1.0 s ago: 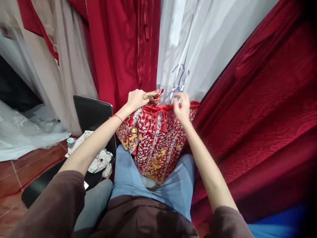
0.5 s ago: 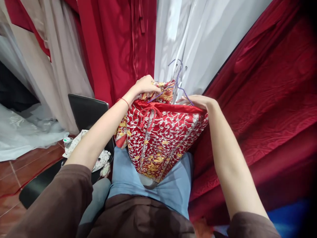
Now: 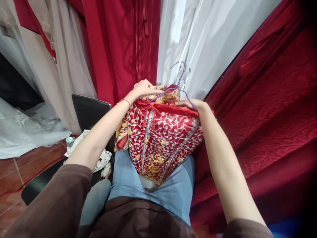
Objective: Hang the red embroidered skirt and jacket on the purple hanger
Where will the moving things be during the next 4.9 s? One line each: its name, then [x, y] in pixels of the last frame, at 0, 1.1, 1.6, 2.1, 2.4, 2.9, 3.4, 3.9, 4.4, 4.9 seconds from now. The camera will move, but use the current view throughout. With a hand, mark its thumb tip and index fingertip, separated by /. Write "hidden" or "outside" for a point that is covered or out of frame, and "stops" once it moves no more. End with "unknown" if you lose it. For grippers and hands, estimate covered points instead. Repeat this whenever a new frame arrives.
red and gold embroidered jacket: [156, 96] [156, 95] [131, 111] [130, 114] [139, 126] [142, 124] [142, 118] stops
red embroidered skirt: [161, 139] [161, 139] [161, 139] [161, 139] [161, 139] [161, 139] [167, 145] [166, 146] [164, 147] [166, 149]
purple hanger: [177, 87] [177, 87] [177, 87] [177, 87] [177, 87] [184, 82] [182, 83] [181, 84] [179, 83] [177, 88]
left hand: [160, 93]/[149, 93] [141, 83]/[137, 86] [130, 101]/[127, 88] [137, 84]/[132, 93] [151, 91]/[145, 95] [171, 102]/[186, 96] [183, 98]/[183, 99] [183, 99]/[182, 100] [182, 97]/[182, 98] [183, 100]/[183, 101]
right hand: [173, 101]/[174, 104] [178, 93]/[174, 97] unknown

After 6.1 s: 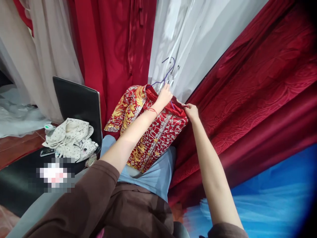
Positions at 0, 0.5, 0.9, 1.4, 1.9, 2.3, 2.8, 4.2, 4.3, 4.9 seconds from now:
red and gold embroidered jacket: [133, 108] [131, 108] [133, 111] [150, 117] [143, 114] [142, 115] [140, 111] [140, 119] [138, 119] [138, 122]
red embroidered skirt: [155, 136] [152, 136] [154, 137] [148, 143] [152, 138] [154, 138] [154, 139] [153, 133] stops
left hand: [173, 98]/[175, 98] [175, 97]/[172, 98] [175, 96]/[174, 98] [171, 95]/[174, 97] [171, 100]/[173, 98] [172, 99]/[175, 96] [185, 109]/[185, 108] [154, 85]/[150, 90] stops
right hand: [184, 107]/[183, 108] [188, 101]/[187, 102] [187, 127]/[186, 127] [162, 133]/[161, 132] [181, 139]/[180, 139] [183, 119]/[188, 117] [194, 110]/[191, 111] [187, 137]/[184, 139] [185, 143]/[183, 141] [181, 144]/[182, 150]

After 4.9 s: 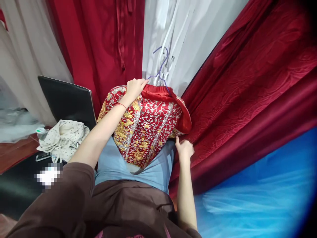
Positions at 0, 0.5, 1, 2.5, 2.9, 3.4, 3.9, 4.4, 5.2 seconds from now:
red and gold embroidered jacket: [134, 119] [132, 118] [133, 118] [147, 119] [146, 116] [147, 115] [149, 115] [151, 114] [150, 112]
left hand: [148, 79]/[143, 86] [147, 79]/[143, 86] [147, 79]/[143, 85] [136, 95]/[129, 87] [131, 76]/[129, 81] [146, 98]/[145, 95] [151, 80]/[152, 90] [133, 132]/[132, 134] [134, 147]/[130, 147]
right hand: [178, 137]/[180, 144] [176, 141]/[180, 137] [172, 148]/[171, 148] [166, 94]/[169, 94] [180, 88]/[179, 94] [159, 110]/[160, 108] [156, 89]/[154, 95] [146, 139]/[148, 139] [138, 149]/[140, 150]

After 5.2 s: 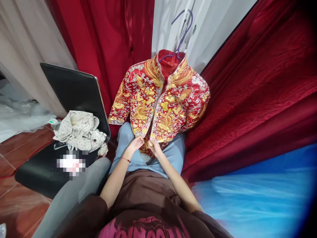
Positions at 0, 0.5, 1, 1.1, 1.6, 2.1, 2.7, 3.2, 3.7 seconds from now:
right hand: [149, 139]/[151, 140] [147, 137]/[150, 142] [148, 137]/[150, 139] [148, 138]/[150, 139] [149, 138]/[150, 140] [150, 138]/[150, 141] [153, 135]/[155, 133] [148, 138]/[150, 138] [154, 136]/[148, 142]

